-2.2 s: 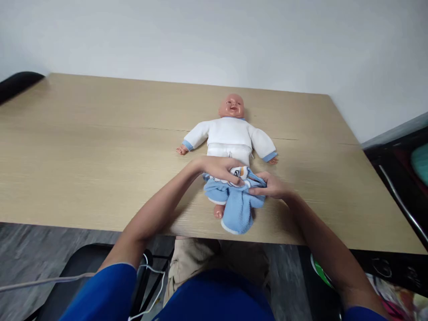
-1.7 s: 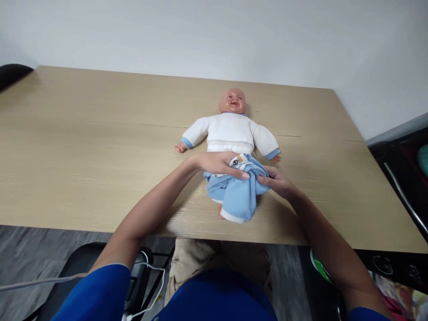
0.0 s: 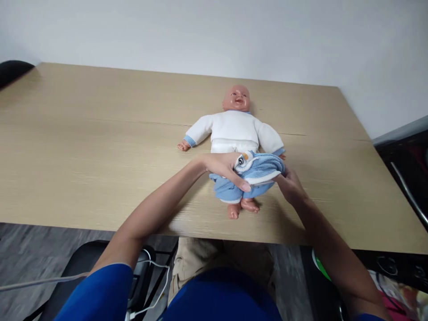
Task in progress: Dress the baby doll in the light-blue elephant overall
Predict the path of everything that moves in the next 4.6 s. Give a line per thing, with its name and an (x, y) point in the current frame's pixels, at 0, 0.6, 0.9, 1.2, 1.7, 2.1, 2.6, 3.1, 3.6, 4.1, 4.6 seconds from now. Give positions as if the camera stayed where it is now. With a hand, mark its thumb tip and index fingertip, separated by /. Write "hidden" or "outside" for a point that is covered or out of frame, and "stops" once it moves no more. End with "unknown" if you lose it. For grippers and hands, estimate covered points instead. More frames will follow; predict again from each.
light-blue elephant overall: (249, 176) (249, 201) (251, 202) (252, 193) (248, 184) (237, 186) (236, 170) (233, 172) (233, 165) (234, 164) (232, 169)
left hand: (251, 194)/(251, 183) (241, 202)/(238, 189) (243, 202)/(246, 183) (248, 200)/(252, 177) (244, 191)/(238, 185) (222, 189)/(220, 174) (221, 161)/(216, 158) (216, 156)/(213, 154) (222, 140)/(215, 145) (211, 147)/(208, 150) (213, 146)/(208, 149)
right hand: (262, 170)/(259, 162) (258, 214)/(262, 213) (256, 210)/(260, 201) (259, 201)/(261, 195) (257, 195)/(260, 184) (259, 185)/(261, 180) (257, 154)/(258, 156) (256, 159)/(256, 161) (251, 142)/(254, 150) (260, 148)/(256, 148) (253, 152)/(257, 154)

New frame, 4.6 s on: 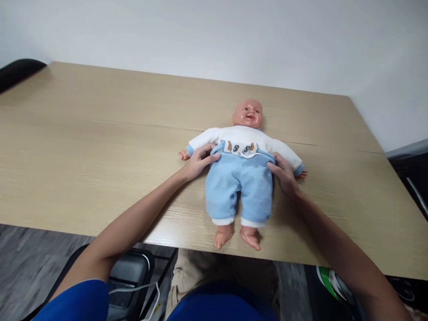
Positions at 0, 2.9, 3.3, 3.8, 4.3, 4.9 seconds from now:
left hand: (223, 155)/(216, 157) (214, 143)/(218, 149) (215, 143)/(212, 152) (216, 145)/(215, 151) (216, 145)/(215, 151) (210, 143)/(210, 144)

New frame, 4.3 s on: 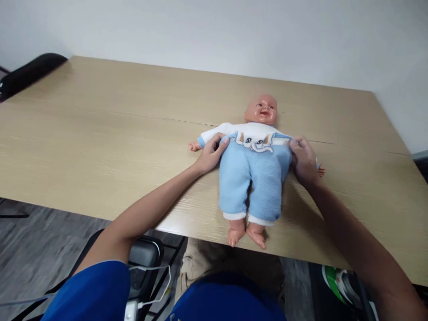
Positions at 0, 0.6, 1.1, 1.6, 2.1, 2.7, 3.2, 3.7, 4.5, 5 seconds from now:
left hand: (230, 139)/(228, 145) (224, 136)/(223, 138) (225, 142)/(225, 142) (220, 149)/(224, 143) (217, 130)/(216, 137) (233, 125)/(227, 129) (242, 122)/(236, 124) unknown
right hand: (286, 141)/(289, 150) (243, 122)/(247, 123) (220, 136)/(213, 135) (236, 129)/(225, 123) (233, 136)/(240, 140) (238, 132)/(244, 131) (245, 125)/(253, 127) (248, 122)/(256, 126) (249, 122)/(257, 126) (261, 130)/(267, 136)

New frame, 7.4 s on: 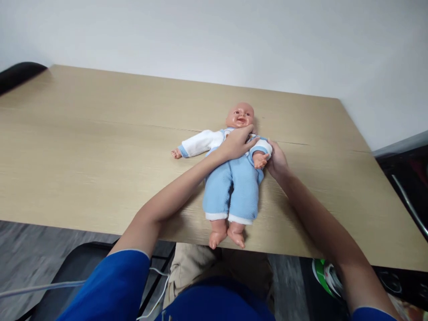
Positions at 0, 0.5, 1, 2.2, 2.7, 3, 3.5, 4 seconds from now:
left hand: (258, 137)/(254, 138) (253, 134)/(254, 128) (251, 137)/(255, 131) (254, 138)/(257, 135) (266, 152)/(260, 152) (266, 150)/(265, 147) (268, 157)/(273, 143) (267, 143)/(266, 133)

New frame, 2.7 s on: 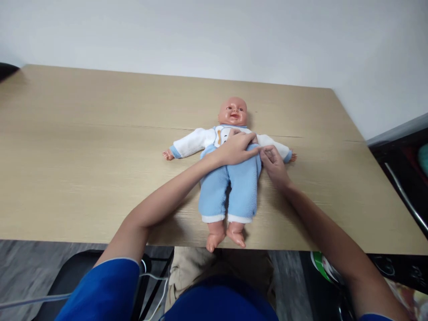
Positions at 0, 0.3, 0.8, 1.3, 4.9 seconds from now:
baby doll: (231, 159) (231, 159) (231, 159) (229, 158) (203, 142)
light-blue elephant overall: (229, 177) (230, 177) (230, 177) (228, 177) (201, 161)
left hand: (260, 148)/(254, 148) (259, 146)/(259, 142) (263, 152)/(267, 138) (260, 138)/(259, 128) (194, 98)/(205, 101)
right hand: (259, 151)/(260, 155) (268, 158)/(272, 146) (276, 155)/(290, 135) (261, 164)/(262, 150) (251, 163)/(255, 162)

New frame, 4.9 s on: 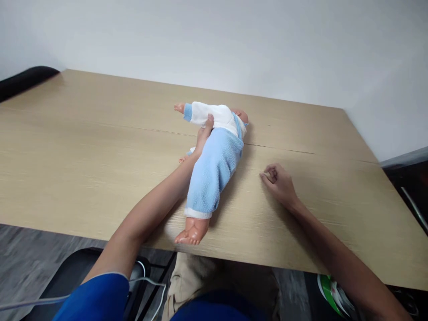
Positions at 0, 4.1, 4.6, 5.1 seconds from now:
baby doll: (218, 150) outside outside outside
light-blue elephant overall: (214, 168) (252, 311) (248, 300) outside
left hand: (216, 110)/(224, 112) outside outside outside

